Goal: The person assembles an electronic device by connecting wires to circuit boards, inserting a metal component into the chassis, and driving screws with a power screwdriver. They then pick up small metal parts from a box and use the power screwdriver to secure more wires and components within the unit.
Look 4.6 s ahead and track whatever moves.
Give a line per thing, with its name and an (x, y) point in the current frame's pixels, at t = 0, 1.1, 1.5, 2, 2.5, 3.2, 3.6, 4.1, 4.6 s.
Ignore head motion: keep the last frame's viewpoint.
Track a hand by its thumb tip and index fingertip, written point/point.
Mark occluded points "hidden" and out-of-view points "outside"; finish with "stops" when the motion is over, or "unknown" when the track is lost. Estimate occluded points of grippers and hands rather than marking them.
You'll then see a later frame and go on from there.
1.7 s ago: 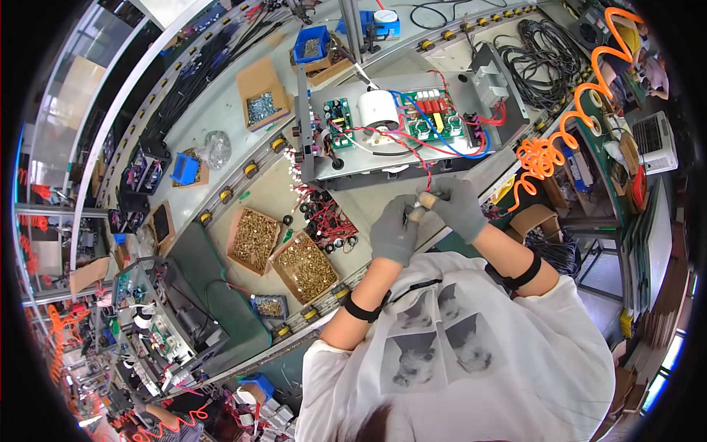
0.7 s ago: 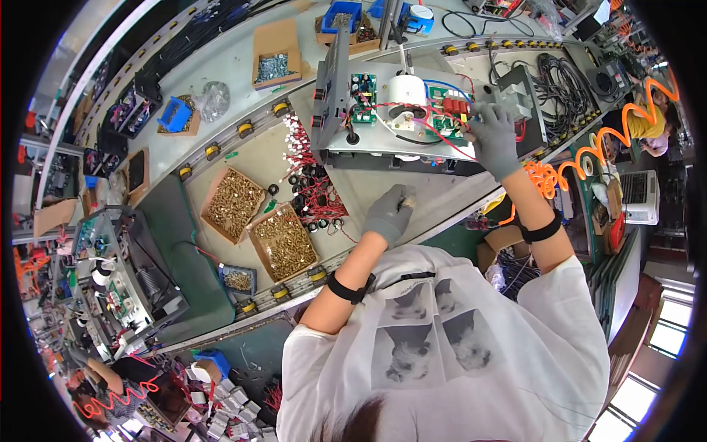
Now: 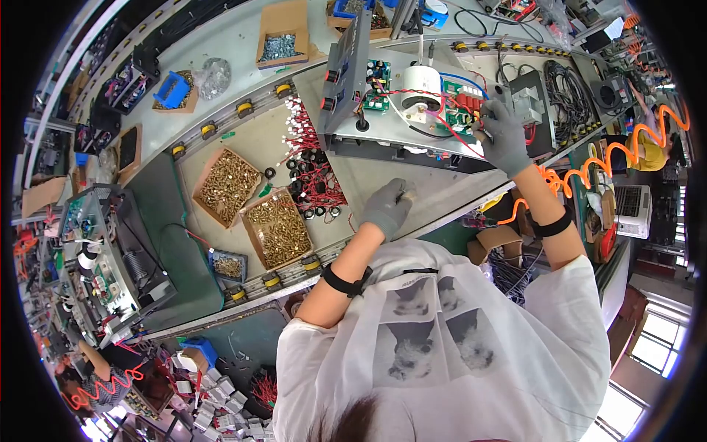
open metal chassis with circuit boards: (440, 106) (440, 106) (440, 106) (440, 106) (445, 103) (465, 88) (425, 93) (403, 96) (402, 104)
twisted red and black wire with white connector: (455, 101) (469, 95) (417, 148) stops
thin black sleeved cable: hidden hidden hidden hidden hidden hidden (504, 179) (463, 178) (439, 177)
left hand: (412, 193)/(405, 189) (400, 197)/(397, 195) (402, 201)/(399, 199) (373, 170)/(371, 161) (357, 120)/(318, 109) (338, 68)/(334, 64) (333, 159)/(324, 142) (304, 144)/(305, 135) (314, 179)/(303, 166)
right hand: (479, 132)/(482, 126) (477, 138)/(471, 129) (474, 139)/(471, 133) (470, 143)/(467, 135) (541, 126)/(559, 109) (522, 191)/(540, 173) (456, 203)/(462, 191) (422, 166)/(402, 177) (430, 145)/(421, 144)

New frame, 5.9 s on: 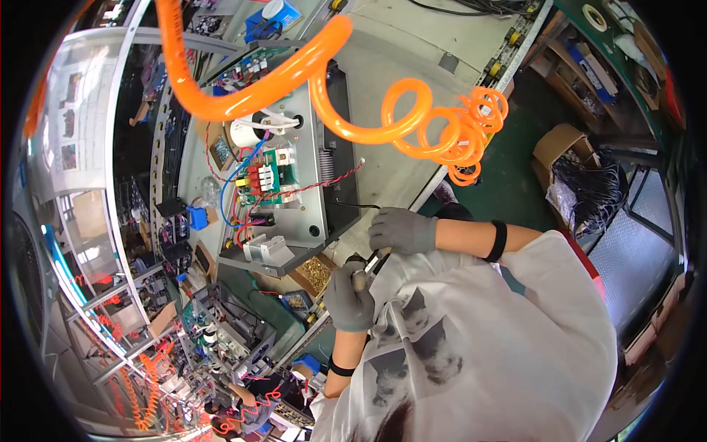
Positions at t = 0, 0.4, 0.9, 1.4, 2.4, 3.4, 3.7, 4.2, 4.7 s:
thin black sleeved cable: (367, 207) (348, 213) (332, 222) (340, 195) hidden hidden hidden hidden hidden
left hand: (360, 270)/(357, 268) (356, 291)/(352, 287) (324, 286)/(326, 278) (296, 278)/(265, 278) (293, 269)/(272, 259) stops
right hand: (386, 251)/(375, 248) (372, 266)/(357, 254) (362, 258)/(348, 257) (339, 222)/(338, 217) (328, 228)/(316, 210) (329, 225)/(316, 206) (328, 224)/(320, 218) (314, 214)/(310, 220) (321, 222)/(312, 208)

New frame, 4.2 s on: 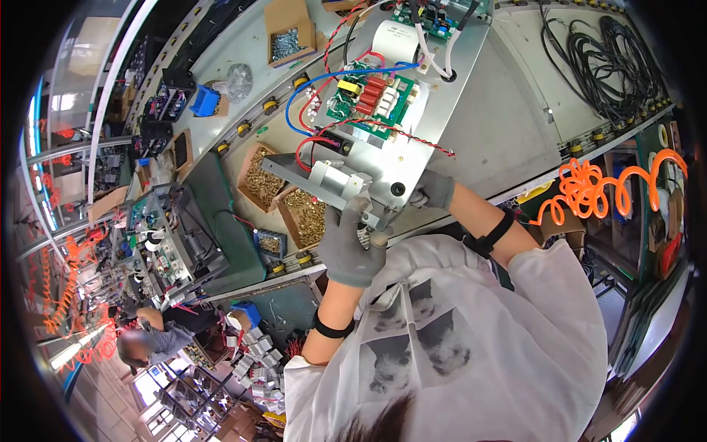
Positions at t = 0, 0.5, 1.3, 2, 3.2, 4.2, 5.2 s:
left hand: (390, 223)/(358, 198) (388, 221)/(358, 197) (391, 224)/(355, 198) (389, 226)/(345, 196) (390, 228)/(349, 200) (391, 224)/(349, 199) (390, 241)/(367, 228)
right hand: (395, 170)/(384, 173) (396, 182)/(386, 161) (400, 194)/(388, 171) (398, 188)/(388, 170) (401, 194)/(388, 174) (395, 188)/(384, 160) (414, 188)/(406, 187)

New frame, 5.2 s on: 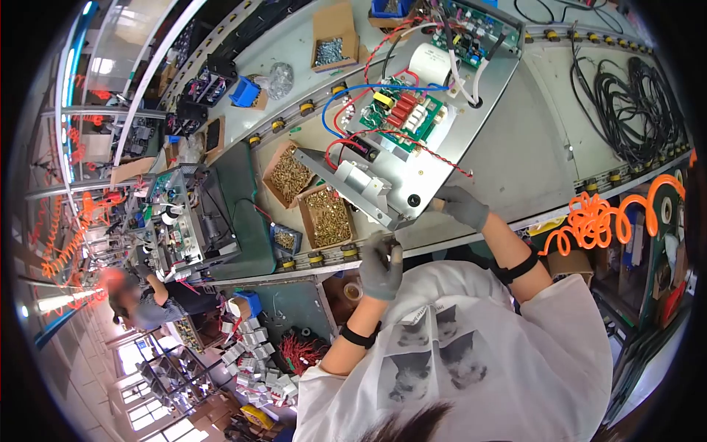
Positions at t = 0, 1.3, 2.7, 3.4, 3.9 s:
thin black sleeved cable: (431, 207) (441, 227) hidden hidden hidden
left hand: (401, 248)/(382, 233) (414, 224)/(408, 207) (426, 221)/(414, 208) stops
right hand: (431, 202)/(423, 201) (423, 202)/(416, 196) (423, 210)/(408, 198) (412, 195)/(409, 186) (419, 206)/(412, 194)

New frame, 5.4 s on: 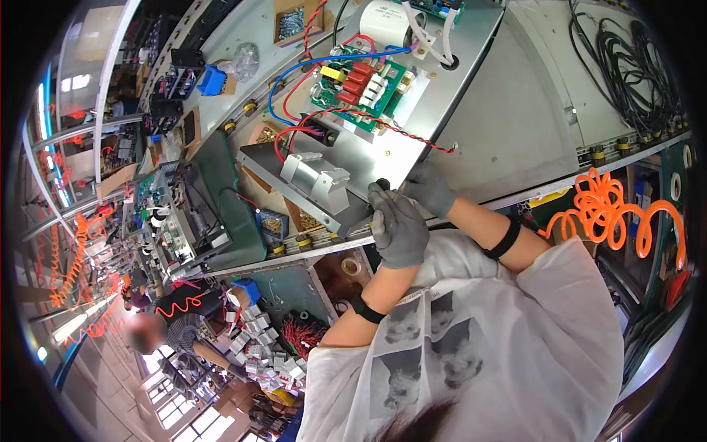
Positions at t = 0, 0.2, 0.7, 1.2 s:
right hand: (396, 188)/(393, 186) (396, 194)/(392, 191) (391, 182)/(384, 148) (390, 183)/(383, 152)

